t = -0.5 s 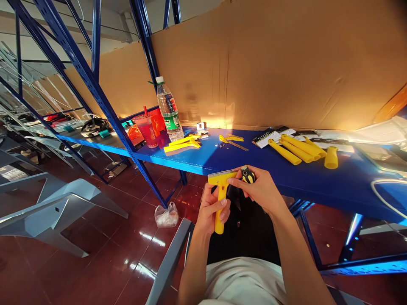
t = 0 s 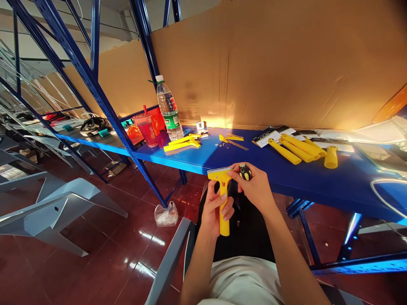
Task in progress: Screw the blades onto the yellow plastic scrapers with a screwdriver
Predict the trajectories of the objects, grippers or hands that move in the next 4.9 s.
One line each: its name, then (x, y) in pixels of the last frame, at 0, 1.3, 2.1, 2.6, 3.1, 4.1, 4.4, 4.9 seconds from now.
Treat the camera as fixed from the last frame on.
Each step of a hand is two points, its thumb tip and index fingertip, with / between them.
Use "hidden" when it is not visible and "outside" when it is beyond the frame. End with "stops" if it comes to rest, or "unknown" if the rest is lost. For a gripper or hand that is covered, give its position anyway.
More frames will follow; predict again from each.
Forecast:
black and yellow screwdriver: (244, 174) (246, 178) (260, 176) (264, 155) (267, 162) (254, 165) stops
right hand: (227, 170)/(233, 171) (236, 176)/(237, 178) (243, 169)/(247, 159) (253, 155)/(269, 138) (260, 156)/(284, 154) (244, 164)/(262, 156) stops

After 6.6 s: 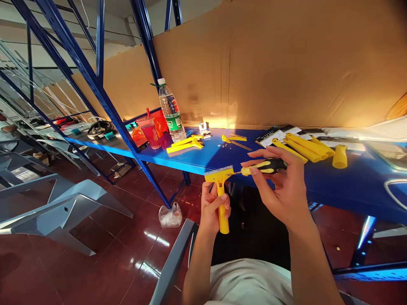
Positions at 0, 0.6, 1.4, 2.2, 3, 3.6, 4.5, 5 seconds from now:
black and yellow screwdriver: (258, 169) (253, 170) (248, 168) (244, 169) (247, 170) (247, 171) (250, 169) (246, 169)
right hand: (250, 173)/(265, 149) (248, 173)/(259, 149) (246, 172)/(252, 144) (243, 172)/(245, 148) (246, 174)/(248, 153) (243, 174)/(245, 156) (243, 174)/(255, 150) (243, 175)/(251, 153)

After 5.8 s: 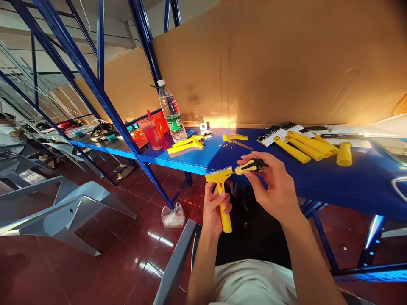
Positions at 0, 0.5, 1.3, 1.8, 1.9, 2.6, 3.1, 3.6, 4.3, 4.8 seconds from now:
right hand: (246, 175)/(251, 153) (244, 171)/(253, 152) (240, 171)/(252, 151) (243, 170)/(256, 145) (244, 170)/(256, 145) (243, 174)/(250, 149) (243, 174)/(252, 147) (246, 175)/(256, 145) (246, 175)/(246, 154) (245, 172)/(249, 153)

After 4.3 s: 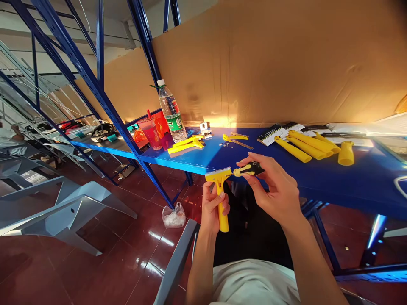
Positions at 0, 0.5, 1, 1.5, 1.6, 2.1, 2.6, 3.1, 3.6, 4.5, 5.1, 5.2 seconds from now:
left hand: (227, 194)/(213, 185) (226, 194)/(213, 186) (225, 194)/(212, 186) (226, 194)/(213, 186) (224, 194)/(211, 186) (226, 194)/(213, 187) (225, 194)/(212, 186) (220, 191)/(208, 183) (220, 191)/(210, 181) (222, 192)/(215, 175) stops
right hand: (246, 175)/(246, 154) (245, 172)/(249, 153) (243, 174)/(242, 157) (246, 176)/(248, 150) (246, 175)/(248, 153) (249, 175)/(256, 147) (247, 178)/(253, 153) (243, 179)/(247, 160) (245, 177)/(252, 158) (251, 175)/(260, 158) stops

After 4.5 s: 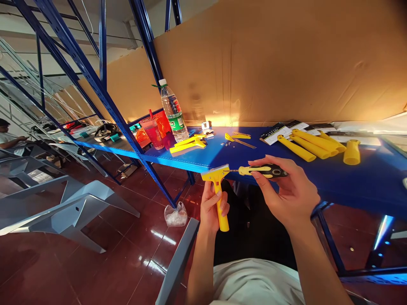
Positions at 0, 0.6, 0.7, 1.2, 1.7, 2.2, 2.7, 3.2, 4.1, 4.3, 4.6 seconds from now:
yellow plastic scraper with blade: (219, 194) (219, 193) (219, 193) (219, 193) (219, 192) (219, 193) (238, 200) (253, 208) (261, 211) stops
black and yellow screwdriver: (254, 170) (253, 171) (254, 171) (254, 172) (251, 174) (260, 175) (293, 177) (313, 181) (317, 180) (318, 184) (319, 183)
left hand: (224, 191)/(217, 174) (224, 191)/(216, 174) (224, 191)/(216, 174) (223, 191)/(216, 175) (224, 190)/(217, 176) (224, 191)/(220, 181) (246, 199)/(241, 184) (264, 206)/(255, 189) (273, 208)/(262, 190) stops
right hand: (253, 175)/(263, 157) (253, 175)/(262, 157) (253, 175)/(262, 157) (253, 175)/(263, 156) (250, 176)/(255, 162) (257, 173)/(262, 172) (289, 177)/(298, 168) (301, 177)/(321, 165) (311, 180)/(316, 164) (308, 177)/(315, 162) (315, 180)/(316, 168)

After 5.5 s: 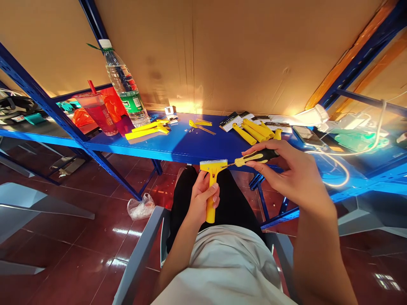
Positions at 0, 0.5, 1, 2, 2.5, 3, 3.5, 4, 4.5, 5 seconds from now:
yellow plastic scraper with blade: (212, 186) (210, 185) (209, 185) (209, 186) (210, 188) (211, 189) (210, 188) (209, 188) (205, 185) (200, 184)
black and yellow screwdriver: (250, 158) (250, 158) (248, 162) (250, 163) (251, 161) (250, 157) (247, 158) (246, 158) (242, 159) (238, 161)
left hand: (221, 184)/(214, 171) (220, 183)/(212, 170) (219, 183)/(211, 168) (219, 183)/(212, 168) (221, 185)/(216, 168) (221, 185)/(215, 169) (221, 184)/(214, 169) (220, 184)/(213, 168) (214, 182)/(208, 167) (208, 180)/(203, 166)
right hand: (249, 162)/(249, 152) (248, 156)/(252, 153) (247, 164)/(245, 159) (248, 165)/(249, 157) (252, 165)/(250, 154) (249, 161)/(248, 142) (241, 163)/(245, 143) (236, 164)/(246, 147) (238, 164)/(241, 153) (237, 164)/(241, 157)

